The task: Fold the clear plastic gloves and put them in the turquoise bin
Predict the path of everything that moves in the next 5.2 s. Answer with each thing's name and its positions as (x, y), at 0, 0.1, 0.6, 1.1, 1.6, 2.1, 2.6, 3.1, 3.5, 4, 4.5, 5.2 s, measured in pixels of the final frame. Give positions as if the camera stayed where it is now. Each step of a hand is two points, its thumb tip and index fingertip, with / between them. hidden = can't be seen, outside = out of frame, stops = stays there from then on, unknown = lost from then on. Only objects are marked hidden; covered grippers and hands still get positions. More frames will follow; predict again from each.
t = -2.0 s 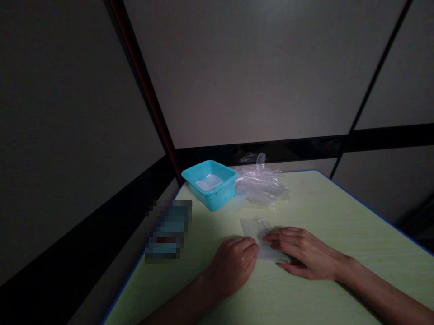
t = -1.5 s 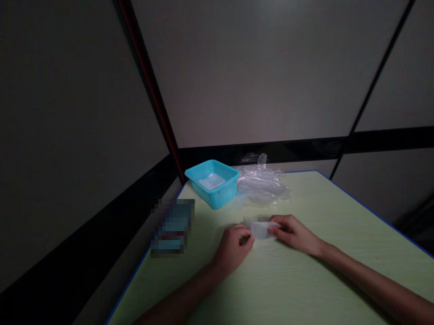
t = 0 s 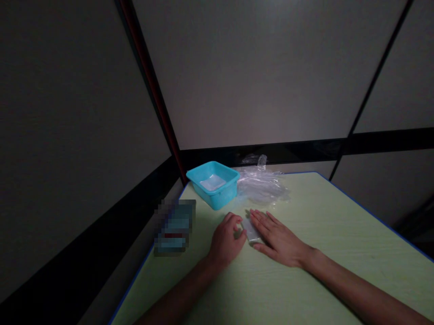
folded clear plastic glove: (252, 230) (253, 231) (256, 229) (257, 228) (258, 229) (256, 223) (260, 228) (256, 224) (264, 214) (257, 219) (256, 217) (253, 226)
left hand: (243, 230)/(245, 222) (251, 236)/(254, 217) (264, 248)/(257, 220) (263, 254)/(259, 222) (263, 258)/(258, 221) (254, 247)/(255, 223) (255, 230)/(255, 238) (248, 218)/(249, 228) (258, 231)/(261, 241) (256, 228)/(258, 237) (201, 196)/(196, 201) (204, 184)/(202, 189)
right hand: (255, 248)/(248, 218) (255, 245)/(249, 216) (255, 251)/(251, 219) (255, 248)/(251, 217) (256, 250)/(252, 216) (268, 233)/(266, 237) (265, 218)/(265, 220) (260, 231)/(260, 209) (269, 213)/(271, 198) (264, 222)/(271, 214) (264, 223)/(268, 210) (266, 233)/(270, 223)

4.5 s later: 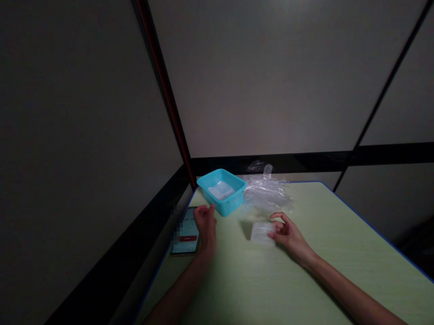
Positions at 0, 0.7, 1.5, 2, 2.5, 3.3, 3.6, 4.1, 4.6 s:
folded clear plastic glove: (263, 233) (262, 241) (231, 189) (225, 194) (226, 192) (228, 188) stops
turquoise plastic bin: (222, 191) (222, 190) (236, 194) (234, 197) (231, 197) (227, 199) (223, 197) (226, 193) (228, 189)
left hand: (212, 205)/(207, 209) (214, 193)/(212, 197) (221, 206)/(221, 207) (222, 208)/(223, 210) (222, 208)/(223, 211) (219, 204)/(218, 209) (219, 200)/(217, 207) (223, 203)/(222, 204) (240, 221)/(237, 212)
right hand: (269, 233)/(273, 220) (270, 243)/(274, 234) (242, 185)/(238, 170) (223, 184)/(223, 179) unknown

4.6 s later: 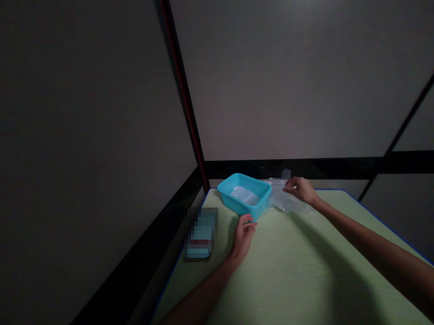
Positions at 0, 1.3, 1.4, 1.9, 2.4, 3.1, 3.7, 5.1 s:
clear plastic glove: (291, 199) (296, 219) (297, 218) (302, 224) (286, 216) (277, 255) (282, 269) (281, 274)
left hand: (255, 228)/(252, 217) (258, 231)/(258, 224) (259, 233)/(260, 226) (296, 244)/(294, 220) unknown
right hand: (285, 189)/(286, 191) (290, 239)/(287, 240) (290, 239)/(289, 242) (304, 223)/(304, 229) (301, 232)/(301, 240) (311, 317)/(281, 275) (295, 262)/(294, 262) (299, 241)/(297, 243)

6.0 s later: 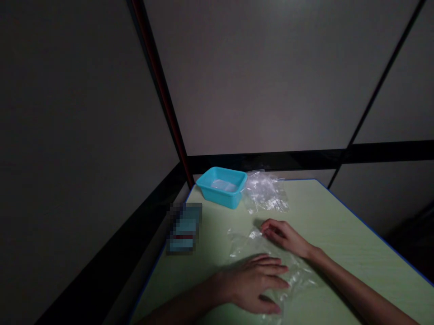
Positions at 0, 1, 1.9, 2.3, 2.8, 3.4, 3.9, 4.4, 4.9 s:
clear plastic glove: (270, 264) (275, 270) (277, 273) (275, 274) (273, 273) (275, 271) (274, 270) (268, 257) (263, 211)
left hand: (283, 317)/(293, 288) (276, 286)/(278, 261) (262, 258)/(262, 237) (266, 267)/(264, 234) (255, 268)/(254, 233) (236, 242)/(240, 234) (235, 239)/(235, 242) (234, 224)/(236, 226) (233, 230)/(239, 228)
right hand: (267, 231)/(264, 234) (264, 250)/(256, 247) (268, 240)/(262, 242) (265, 243)/(254, 230) unknown

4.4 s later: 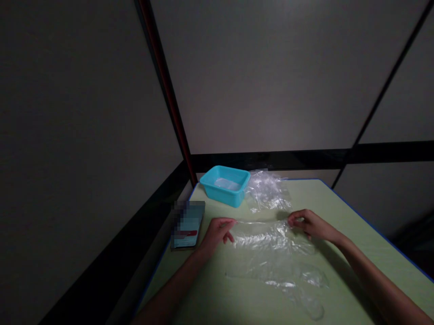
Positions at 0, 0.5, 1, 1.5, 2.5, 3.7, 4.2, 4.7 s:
clear plastic glove: (271, 255) (266, 209) (267, 244) (263, 247) (266, 244) (261, 243) stops
left hand: (236, 222)/(239, 224) (236, 228)/(242, 226) (235, 259)/(243, 249) (233, 263)/(239, 259) (245, 264)/(250, 248) (270, 285)/(276, 260) (264, 306)/(266, 259) (223, 300)/(224, 261)
right hand: (288, 223)/(291, 229) (298, 218)/(296, 223) (304, 245)/(291, 234) (293, 291)/(286, 292) (269, 243)/(268, 233) (266, 247)/(251, 234) (265, 244)/(257, 226) (266, 244)/(260, 224)

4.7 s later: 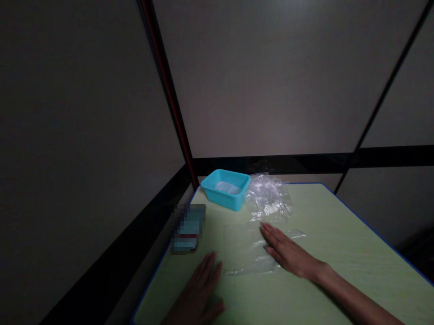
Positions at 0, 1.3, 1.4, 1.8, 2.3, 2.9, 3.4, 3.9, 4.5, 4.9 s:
clear plastic glove: (260, 248) (269, 259) (269, 258) (270, 259) (271, 262) (271, 263) (271, 266) (272, 265) (269, 263) (271, 262)
left hand: (221, 306)/(223, 265) (249, 242)/(252, 235) (247, 233)/(251, 227) (247, 233)/(255, 222) (248, 236)/(260, 234) (251, 236)/(260, 221) (252, 236)/(261, 224) (251, 232)/(257, 224) (244, 225)/(249, 219) (268, 258)/(267, 228)
right hand: (266, 249)/(260, 228) (275, 219)/(274, 216) (273, 220)/(273, 219) (273, 221)/(275, 222) (273, 223)/(268, 226) (273, 230)/(265, 229) (270, 236)/(261, 227) (271, 259)/(260, 230) unknown

